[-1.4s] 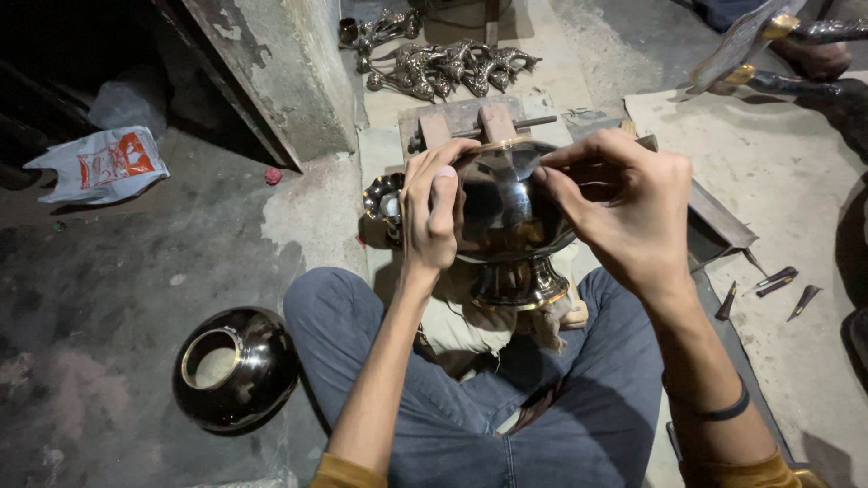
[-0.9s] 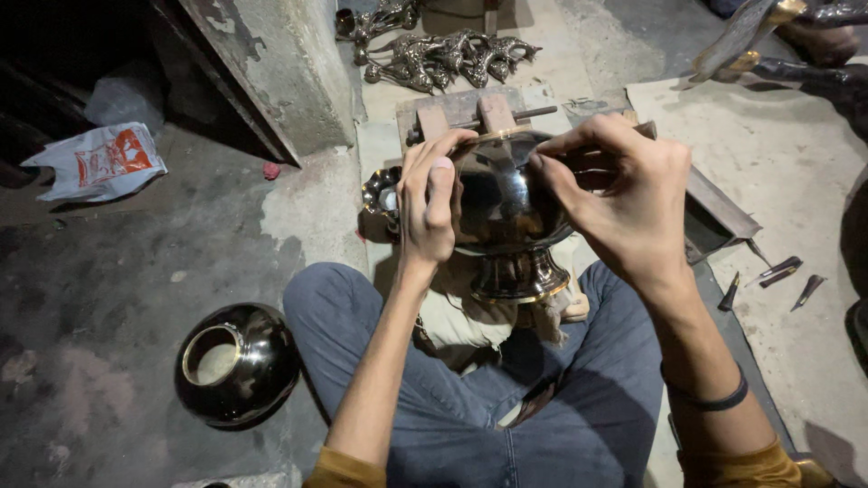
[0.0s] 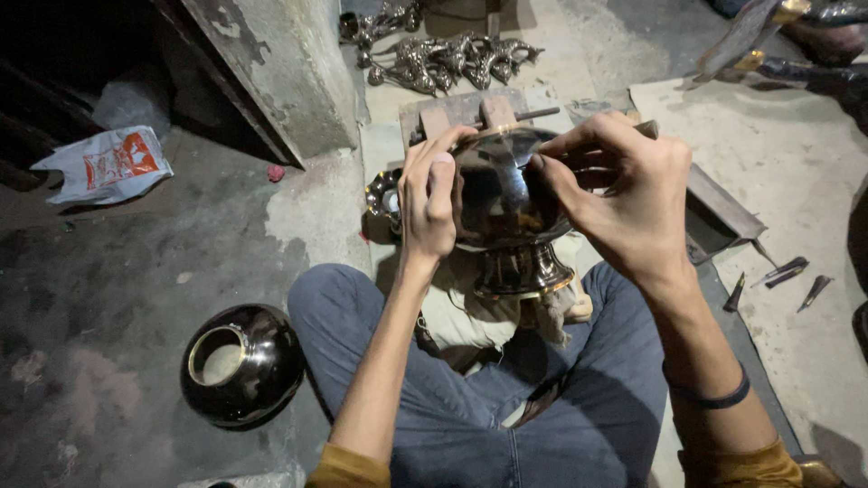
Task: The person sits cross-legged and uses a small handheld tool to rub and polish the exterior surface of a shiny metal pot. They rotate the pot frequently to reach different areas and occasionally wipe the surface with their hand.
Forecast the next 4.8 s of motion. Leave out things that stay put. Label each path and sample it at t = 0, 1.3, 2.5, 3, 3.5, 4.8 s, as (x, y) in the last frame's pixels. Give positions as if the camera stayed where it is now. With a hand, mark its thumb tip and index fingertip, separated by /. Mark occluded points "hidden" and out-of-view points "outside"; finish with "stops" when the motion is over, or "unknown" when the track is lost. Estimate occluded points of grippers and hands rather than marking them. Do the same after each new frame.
shiny dark metal pot with pedestal base: (513, 198) (508, 180) (507, 170) (505, 163) (506, 160) (502, 150)
left hand: (445, 157)/(467, 132) (435, 135)/(458, 120) (433, 123)/(457, 110) (433, 116)/(455, 107) (433, 112)/(455, 103) (426, 95)/(456, 85)
right hand: (547, 160)/(554, 145) (540, 158)/(546, 142) (540, 154)/(545, 137) (538, 142)/(547, 124) (541, 141)/(546, 124) (556, 128)/(560, 119)

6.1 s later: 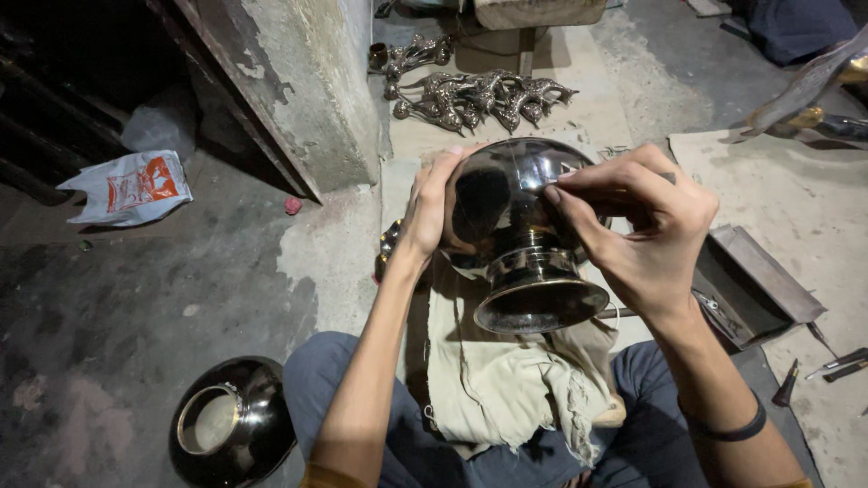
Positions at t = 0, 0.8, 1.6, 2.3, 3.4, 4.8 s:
shiny dark metal pot with pedestal base: (523, 217) (521, 210) (520, 206) (520, 201) (523, 230) (533, 277)
small handheld metal engraving tool: (613, 187) (611, 181) (608, 184) (607, 182) (635, 361) (651, 211)
left hand: (451, 149)/(488, 151) (452, 149)/(478, 157) (450, 144)/(472, 162) (448, 147)/(470, 161) (442, 173)/(486, 163) (455, 224)/(496, 205)
right hand: (562, 193)/(573, 174) (560, 191)/(571, 173) (565, 196)/(570, 179) (561, 195)/(567, 177) (589, 353)/(593, 324) (634, 212)/(663, 167)

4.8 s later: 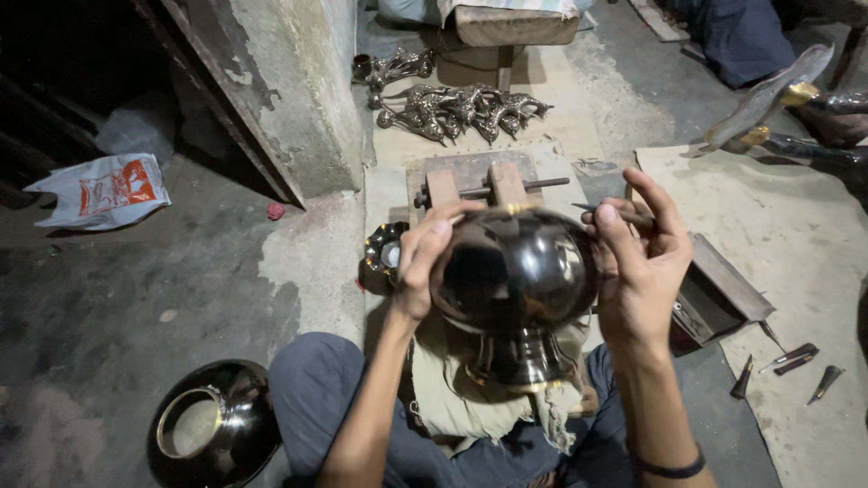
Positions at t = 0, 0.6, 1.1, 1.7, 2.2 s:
shiny dark metal pot with pedestal base: (514, 278) (526, 326) stops
small handheld metal engraving tool: (621, 216) (627, 303) (622, 300) (616, 292) (615, 282)
left hand: (440, 227)/(478, 210) (457, 282)/(487, 265) (455, 287)/(488, 268) (457, 290)/(488, 272) (461, 282)/(488, 263)
right hand: (606, 216)/(631, 175) (606, 305)/(634, 271) (564, 302)/(575, 279) (563, 302)/(570, 284) (563, 294)/(571, 278)

